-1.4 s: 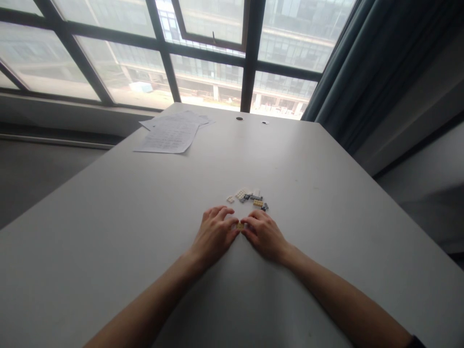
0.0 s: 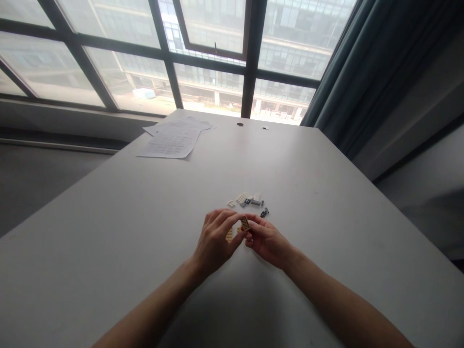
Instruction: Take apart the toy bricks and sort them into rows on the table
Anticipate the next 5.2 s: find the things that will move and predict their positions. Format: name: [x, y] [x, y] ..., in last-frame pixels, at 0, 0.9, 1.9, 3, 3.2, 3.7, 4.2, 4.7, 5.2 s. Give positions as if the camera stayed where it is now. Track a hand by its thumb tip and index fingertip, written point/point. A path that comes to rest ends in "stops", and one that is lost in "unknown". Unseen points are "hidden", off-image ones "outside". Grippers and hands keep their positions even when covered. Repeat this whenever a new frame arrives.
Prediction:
tan 2x4 brick: [245, 223] [246, 226] [252, 237] stops
white studded plate: [241, 198] [241, 198] [241, 198] [241, 198] [241, 198] [240, 199] [240, 200] [239, 199] [245, 218]
left hand: [243, 230]/[245, 217] [243, 232]/[244, 219] [231, 224]/[235, 222] [225, 217]/[226, 213] [225, 217]/[226, 214] [225, 218]/[227, 214] [226, 218]/[228, 215] [227, 218]/[228, 211] [236, 224]/[240, 217]
right hand: [249, 223]/[245, 218] [243, 236]/[247, 215] [253, 244]/[251, 231] [265, 211]/[262, 205] [263, 208]/[260, 201] [238, 205]/[242, 197] [238, 202]/[241, 197] [239, 204]/[237, 197] [251, 217]/[244, 221]

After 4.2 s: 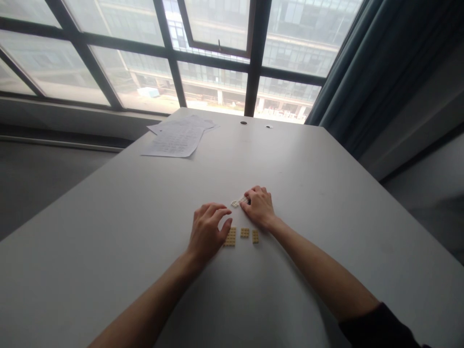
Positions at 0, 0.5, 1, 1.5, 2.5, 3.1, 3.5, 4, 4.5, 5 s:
white studded plate: [244, 200] [244, 199] [250, 219] [267, 229] [265, 236] stops
narrow white studded strip: hidden hidden hidden hidden [248, 200] [246, 201] [246, 200] [282, 211] [272, 234] [270, 236]
left hand: [230, 218]/[232, 215] [231, 218]/[232, 211] [241, 225]/[245, 218] [242, 228]/[245, 224] [234, 222]/[237, 217] [232, 221]/[235, 217] [234, 221]/[237, 218] [246, 234]/[250, 229] [263, 261]/[267, 237] [263, 260]/[266, 238]
right hand: [241, 201]/[245, 197] [243, 204]/[241, 197] [256, 219]/[248, 221] [268, 235]/[263, 225] [255, 210]/[255, 202] [244, 205]/[246, 199] [244, 205]/[244, 199] [289, 210]/[271, 211] [274, 240]/[269, 230] [272, 240]/[268, 231]

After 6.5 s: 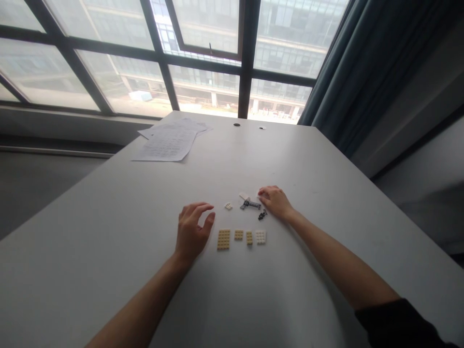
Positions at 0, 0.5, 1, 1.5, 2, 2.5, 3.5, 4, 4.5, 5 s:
smooth white tile: [259, 196] [264, 201] [273, 219] [273, 222] [273, 221] [276, 210] [264, 254] stops
smooth white tile: [242, 195] [242, 195] [245, 196] [248, 197] [251, 197] [237, 199] [260, 254] stops
left hand: [212, 213]/[213, 209] [223, 209]/[223, 204] [245, 195]/[243, 191] [252, 197]/[247, 194] [250, 199]/[250, 196] [235, 199]/[236, 199] [258, 263]/[259, 265] [257, 277]/[260, 270] [259, 279]/[263, 266] [259, 280]/[263, 265]
right hand: [261, 198]/[258, 196] [268, 202]/[263, 197] [276, 222]/[270, 221] [275, 223]/[271, 223] [275, 222]/[271, 221] [280, 213]/[277, 210] [270, 261]/[267, 263] [274, 267]/[270, 267] stops

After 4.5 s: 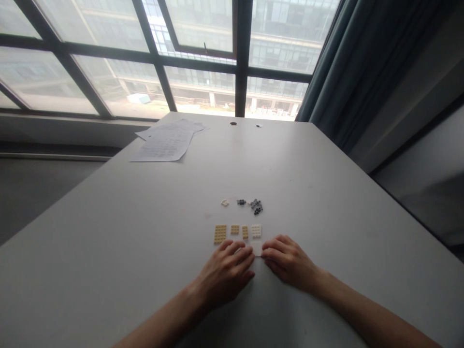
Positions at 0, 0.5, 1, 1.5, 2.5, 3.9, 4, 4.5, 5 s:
gray studded strip: [254, 206] [254, 206] [254, 206] [253, 206] [238, 239] [249, 229] stops
left hand: [254, 271]/[258, 259] [254, 272]/[258, 258] [238, 251]/[242, 242] [211, 225]/[213, 220] [239, 246]/[238, 230] [244, 254]/[246, 235] [243, 254]/[246, 236] [242, 254]/[245, 236] [241, 252]/[244, 232]
right hand: [268, 260]/[263, 259] [268, 259]/[263, 259] [272, 231]/[266, 226] [255, 206]/[251, 207] [240, 233]/[241, 230] [251, 237]/[249, 226] [250, 237]/[248, 226] [249, 238]/[248, 226] [254, 231]/[251, 219]

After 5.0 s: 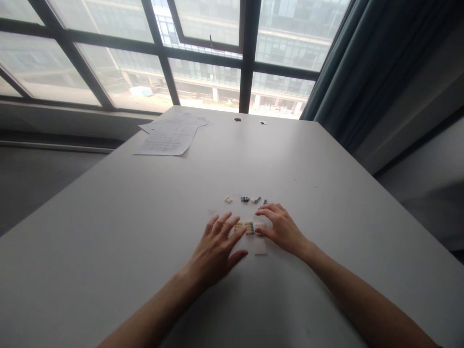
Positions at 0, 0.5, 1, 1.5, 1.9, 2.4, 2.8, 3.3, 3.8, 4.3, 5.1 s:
left hand: [244, 249]/[247, 229] [242, 244]/[244, 229] [241, 245]/[245, 231] [247, 253]/[251, 234] [250, 258]/[255, 236] [252, 263]/[256, 237] [251, 262]/[256, 236] [250, 261]/[255, 236] [247, 255]/[252, 235] [237, 205]/[239, 197] [236, 195]/[242, 195]
right hand: [258, 229]/[255, 216] [266, 230]/[256, 233] [264, 229]/[267, 231] [274, 227]/[267, 226] [273, 236]/[264, 233] [270, 236]/[262, 230] [275, 234]/[267, 231] [272, 236]/[263, 229] [275, 239]/[266, 231] [283, 228]/[277, 221] [281, 225]/[276, 218]

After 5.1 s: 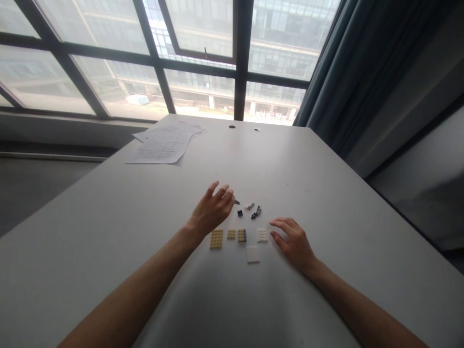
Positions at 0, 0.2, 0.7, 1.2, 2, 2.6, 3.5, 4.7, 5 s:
gray studded strip: [236, 201] [248, 213] [252, 223] [254, 227] [255, 234] [254, 235] [254, 235] hidden hidden
short gray brick: [251, 206] [251, 206] [251, 206] [251, 206] [251, 206] [251, 206] [252, 206] [251, 233] [251, 234]
left hand: [229, 202]/[236, 201] [238, 212]/[243, 210] [252, 228]/[252, 218] [255, 234]/[256, 223] [253, 242]/[255, 238] [252, 243]/[254, 239] [208, 218]/[210, 213] [210, 219]/[213, 214] [210, 218]/[213, 215]
right hand: [274, 231]/[269, 224] [264, 220]/[261, 216] [253, 225]/[254, 227] [269, 231]/[264, 228] [267, 246]/[259, 240] [266, 246]/[258, 239] [252, 208]/[253, 203] [254, 240]/[248, 235] [254, 241]/[249, 235]

